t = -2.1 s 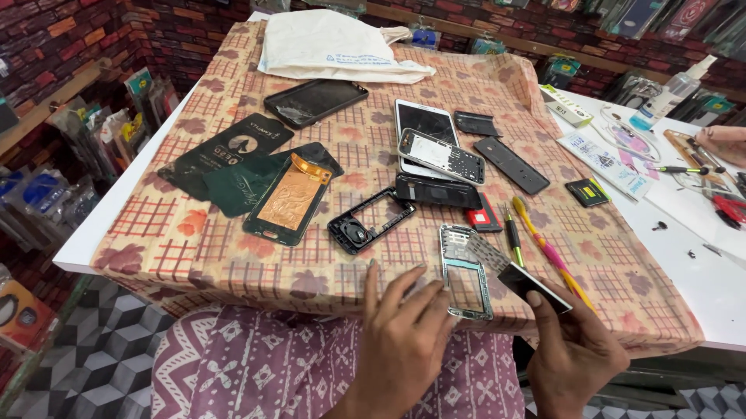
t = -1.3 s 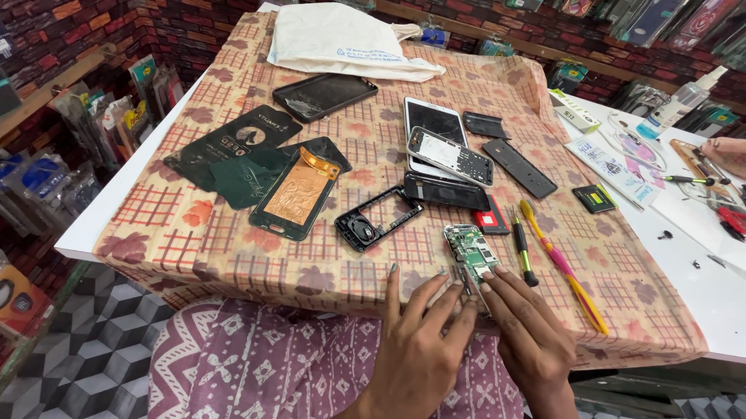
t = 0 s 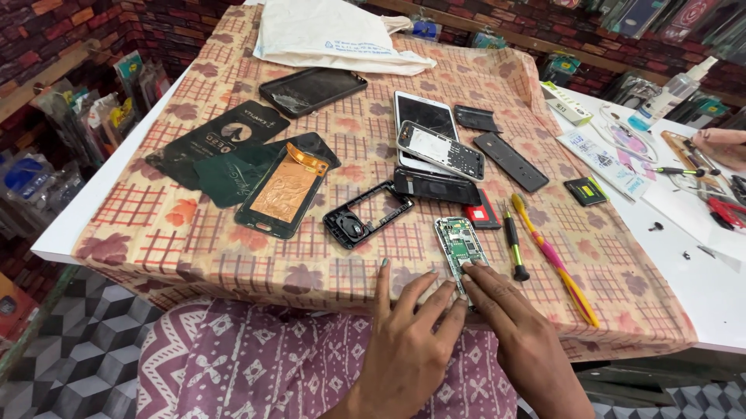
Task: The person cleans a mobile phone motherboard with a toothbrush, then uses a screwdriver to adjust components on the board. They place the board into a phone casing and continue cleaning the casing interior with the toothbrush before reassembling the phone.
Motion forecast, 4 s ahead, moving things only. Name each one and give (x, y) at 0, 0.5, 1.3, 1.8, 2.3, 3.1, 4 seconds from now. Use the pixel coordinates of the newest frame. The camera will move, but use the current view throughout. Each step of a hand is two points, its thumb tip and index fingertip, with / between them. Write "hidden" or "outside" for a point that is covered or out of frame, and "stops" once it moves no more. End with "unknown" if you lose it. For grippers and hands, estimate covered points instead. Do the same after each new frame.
phone motherboard with screen and keypad: (464, 256) (467, 256) (480, 319) (484, 333) (495, 321) (481, 326) (492, 314)
silver phone front casing: (463, 264) (466, 264) (480, 324) (489, 328) (501, 317) (486, 323) (498, 315)
left hand: (450, 317)/(459, 303) (449, 319)/(455, 300) (451, 311)/(459, 292) (464, 333)/(472, 325) (457, 334)/(472, 314) (448, 310)/(481, 322) (480, 348)/(486, 297)
right hand: (511, 326)/(467, 275) (478, 322)/(470, 279) (528, 358)/(512, 327) (536, 302)/(514, 291) (549, 292)/(525, 281) (532, 306)/(514, 295) (506, 337)/(512, 285)

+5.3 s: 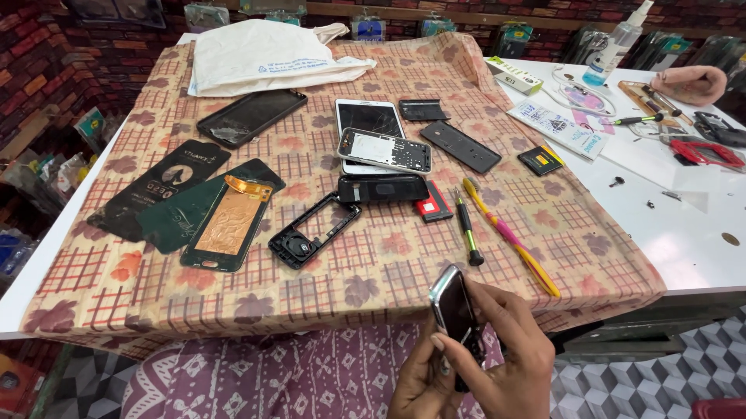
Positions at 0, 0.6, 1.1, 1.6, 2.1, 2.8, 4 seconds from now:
phone motherboard with screen and keypad: (458, 326) (444, 325) (431, 322) (420, 314) (418, 312) (370, 313) (381, 300)
silver phone front casing: (452, 320) (481, 316) (510, 302) (502, 299) (508, 307) (460, 249) (377, 270)
left hand: (446, 351)/(443, 303) (434, 348)/(430, 296) (423, 342)/(415, 288) (407, 331)/(403, 280) (397, 327)/(401, 281) (352, 330)/(351, 278) (354, 312)/(376, 265)
right hand: (439, 338)/(472, 280) (492, 302)/(480, 273) (556, 275)/(504, 257) (542, 270)/(501, 248) (518, 296)/(516, 257) (477, 267)/(485, 226) (397, 356)/(392, 337)

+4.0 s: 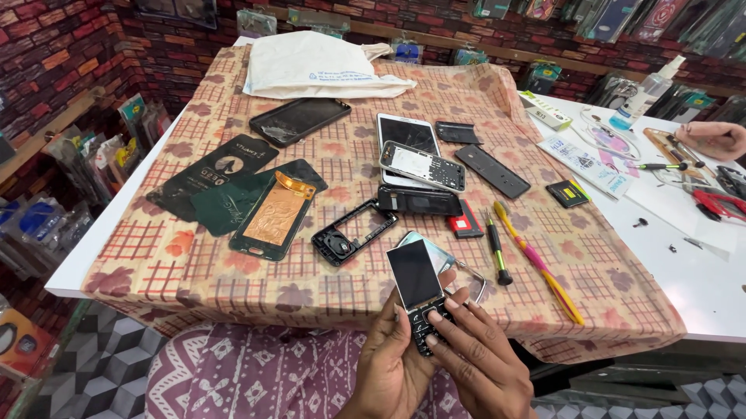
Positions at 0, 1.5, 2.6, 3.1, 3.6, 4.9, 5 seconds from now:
phone motherboard with screen and keypad: (423, 299) (447, 301) (452, 306) (449, 303) (424, 287) (362, 263) (358, 262)
left hand: (397, 307)/(420, 267) (425, 320)/(445, 296) (431, 324)/(450, 296) (425, 323)/(444, 297) (407, 305)/(429, 278) (352, 285)/(374, 257) (346, 283)/(367, 253)
right hand: (435, 353)/(431, 335) (446, 357)/(464, 322) (450, 357)/(453, 328) (447, 353)/(451, 322) (496, 325)/(496, 313) (465, 317)/(477, 283) (455, 322)/(466, 287)

